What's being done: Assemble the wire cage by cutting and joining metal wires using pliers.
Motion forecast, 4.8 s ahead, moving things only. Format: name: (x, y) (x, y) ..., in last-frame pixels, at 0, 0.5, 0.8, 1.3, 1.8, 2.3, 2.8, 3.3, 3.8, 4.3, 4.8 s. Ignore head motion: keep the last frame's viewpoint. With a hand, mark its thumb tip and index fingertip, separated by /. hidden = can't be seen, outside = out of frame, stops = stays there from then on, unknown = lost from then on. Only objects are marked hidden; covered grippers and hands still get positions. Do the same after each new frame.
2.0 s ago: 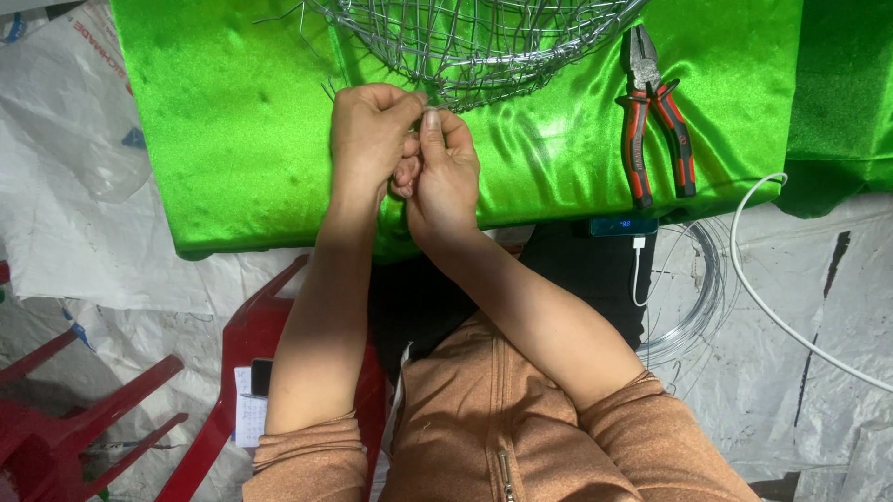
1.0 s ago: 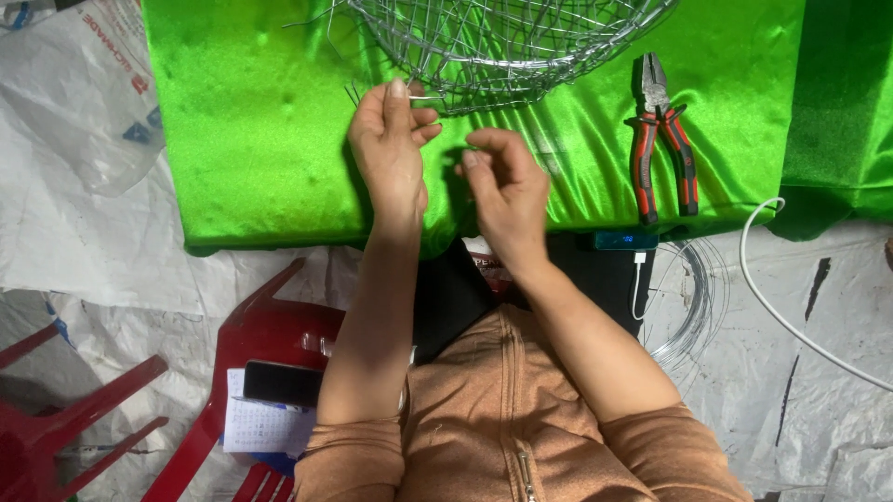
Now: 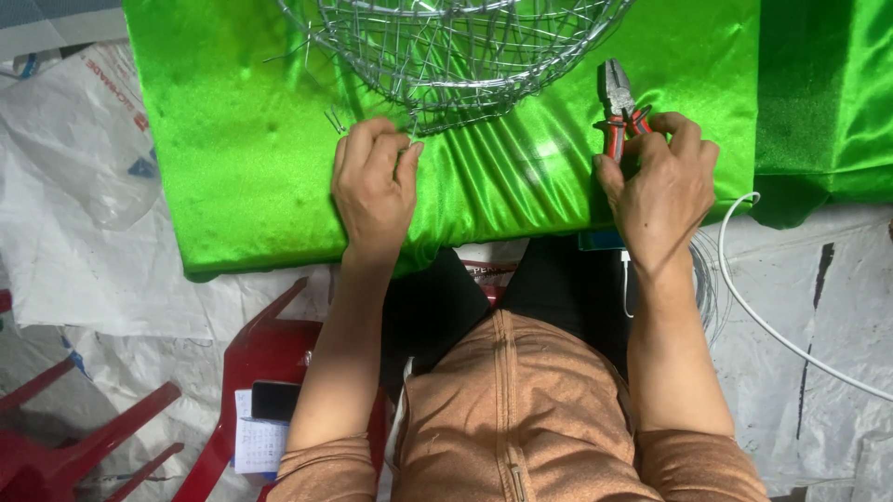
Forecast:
round wire cage: (453, 49) (444, 51) (437, 57) (444, 63) (459, 48) (465, 48) (468, 51) (467, 49) (460, 50) (457, 45) (439, 53)
red and black pliers: (625, 132) (622, 190) (454, 224) (426, 218) (437, 215) (447, 194) (444, 192) (444, 196) (447, 209) (462, 220) (449, 243)
left hand: (414, 138)/(408, 146) (403, 137)/(401, 142) (398, 140)/(401, 150) (402, 129)/(403, 153) (427, 134)/(422, 145) (437, 138)/(428, 149) (435, 136)/(424, 158) (438, 135)/(432, 145) (430, 145)/(435, 156) (434, 155)/(433, 161) (428, 182)/(431, 185)
right hand: (611, 161)/(632, 160) (597, 230)/(608, 210) (457, 286)/(444, 246) (442, 282)/(386, 235) (434, 287)/(395, 236) (432, 269)/(399, 212) (430, 259)/(409, 224) (432, 264)/(408, 228) (435, 278)/(411, 238) (444, 291)/(406, 234) (448, 308)/(411, 263)

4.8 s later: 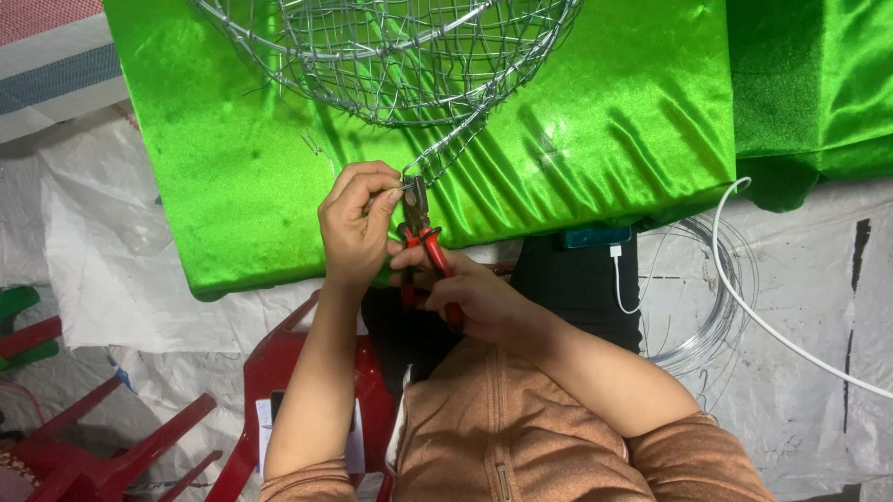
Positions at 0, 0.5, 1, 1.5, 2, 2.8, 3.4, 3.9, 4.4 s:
round wire cage: (393, 59) (397, 59) (392, 61) (389, 59) (381, 46) stops
red and black pliers: (421, 244) (420, 246) (429, 245) (415, 250) (406, 240) (421, 241) (428, 239) (436, 233) (430, 239)
left hand: (397, 186)/(400, 189) (386, 176)/(390, 182) (378, 169)/(379, 173) (390, 187)/(385, 190) (392, 189)/(382, 191) (401, 191)/(390, 193) (406, 191)/(400, 191) (411, 180)/(403, 187) (394, 196)/(394, 200)
right hand: (428, 308)/(391, 266) (429, 310)/(394, 267) (436, 310)/(401, 266) (427, 315)/(387, 261) (414, 306)/(379, 265) (432, 301)/(387, 240) (426, 287)/(402, 272) (433, 274)/(418, 280) (428, 295)/(404, 280)

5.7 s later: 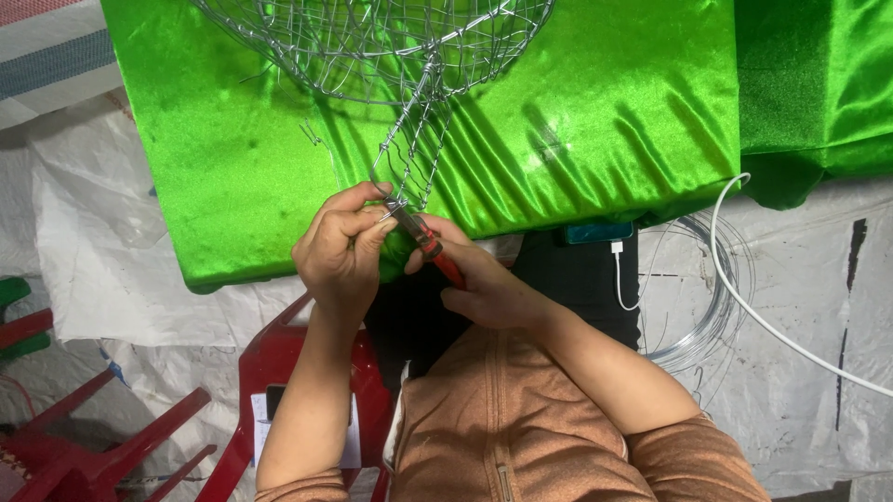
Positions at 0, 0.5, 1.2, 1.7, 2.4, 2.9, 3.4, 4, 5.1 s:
round wire cage: (377, 49) (386, 51) (388, 54) (380, 52) (352, 56) (357, 62) (356, 57) (395, 53) (442, 39)
red and black pliers: (430, 247) (434, 249) (429, 255) (418, 253) (642, 157) (629, 159) stops
left hand: (394, 211)/(383, 219) (398, 218)/(382, 226) (383, 213)/(373, 217) (386, 212)/(373, 219) (332, 159)/(325, 165) (330, 160)/(325, 166) (326, 166)/(324, 172) (322, 159)/(318, 162) (354, 148)/(358, 131)
right hand: (443, 294)/(406, 267) (444, 282)/(422, 286) (427, 311)/(406, 289) (419, 308)/(411, 303) (617, 190)/(652, 185) (602, 267)/(624, 270) (609, 264)/(624, 277) (388, 196)/(389, 152) (497, 85)/(492, 115)

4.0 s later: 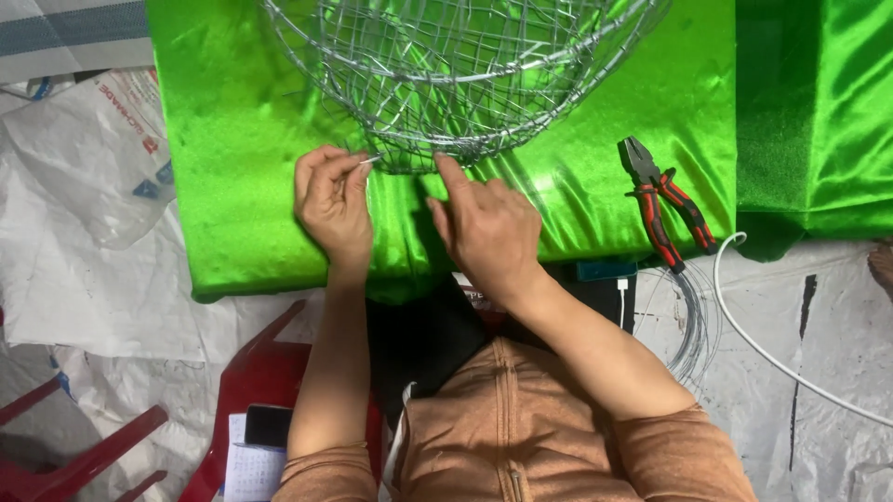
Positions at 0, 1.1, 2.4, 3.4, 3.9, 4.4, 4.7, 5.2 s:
round wire cage: (453, 70) (479, 68) (509, 57) (491, 73) (490, 74) (487, 63) (480, 67) (499, 87)
left hand: (363, 160)/(359, 162) (397, 153)/(402, 137) (499, 156)/(454, 150) (438, 174)/(447, 173) (424, 152)/(434, 159) (446, 151)/(420, 134) (437, 162)/(419, 148) (456, 256)/(447, 245)
right hand: (433, 199)/(439, 158) (554, 107)/(546, 133) (508, 161)/(507, 149) (470, 163)/(474, 161) (466, 166)/(468, 159) (455, 154)/(455, 144) (442, 224)/(453, 181) (640, 331)/(639, 324)

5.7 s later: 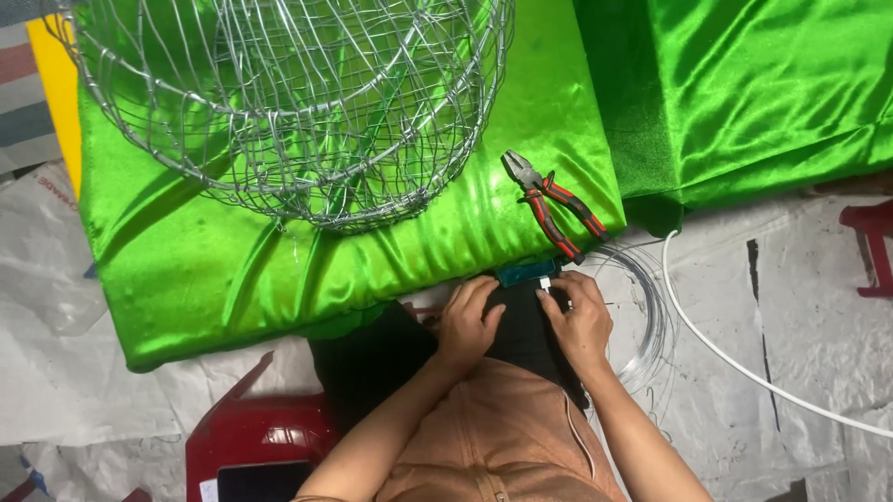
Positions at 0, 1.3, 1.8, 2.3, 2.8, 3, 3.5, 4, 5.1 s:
white charging cable: (546, 286) (549, 285) (548, 284) (554, 281) (553, 281) (553, 281) (531, 294) (523, 291) (478, 326)
left hand: (503, 306)/(497, 281) (518, 294)/(506, 254) (509, 273)/(529, 278) (501, 271)/(524, 277) (531, 299)/(512, 248) (515, 275)/(537, 273) (499, 273)/(525, 276) (513, 271)/(511, 266) (425, 365)/(431, 331)
right hand: (541, 291)/(553, 285) (542, 286)/(553, 283) (542, 285)/(553, 284) (546, 282)/(558, 280) (546, 286)/(560, 280) (546, 283)/(556, 285) (530, 294)/(537, 296) (519, 290)/(528, 296) (444, 367)/(446, 355)

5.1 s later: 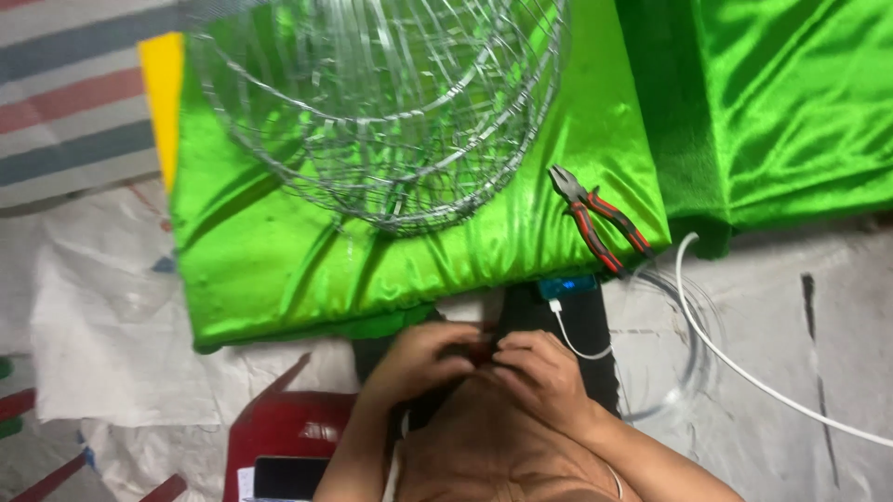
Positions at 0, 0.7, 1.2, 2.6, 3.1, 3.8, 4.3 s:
round wire cage: (380, 100) (355, 52) outside outside (363, 21) (371, 70) (395, 89)
red and black pliers: (590, 212) (590, 212) (590, 212) (590, 212) (590, 212) (581, 207) (486, 335)
left hand: (474, 368)/(480, 336) (354, 234)/(346, 221) (348, 164)/(337, 166) (349, 168)/(318, 151) (415, 178)/(355, 141) (424, 231)/(381, 219) (433, 236)/(402, 233)
right hand: (495, 369)/(499, 358) (407, 253)/(406, 227) (403, 171)/(406, 151) (423, 166)/(421, 145) (429, 198)/(432, 161) (577, 218)/(594, 222) (494, 360)/(467, 325)

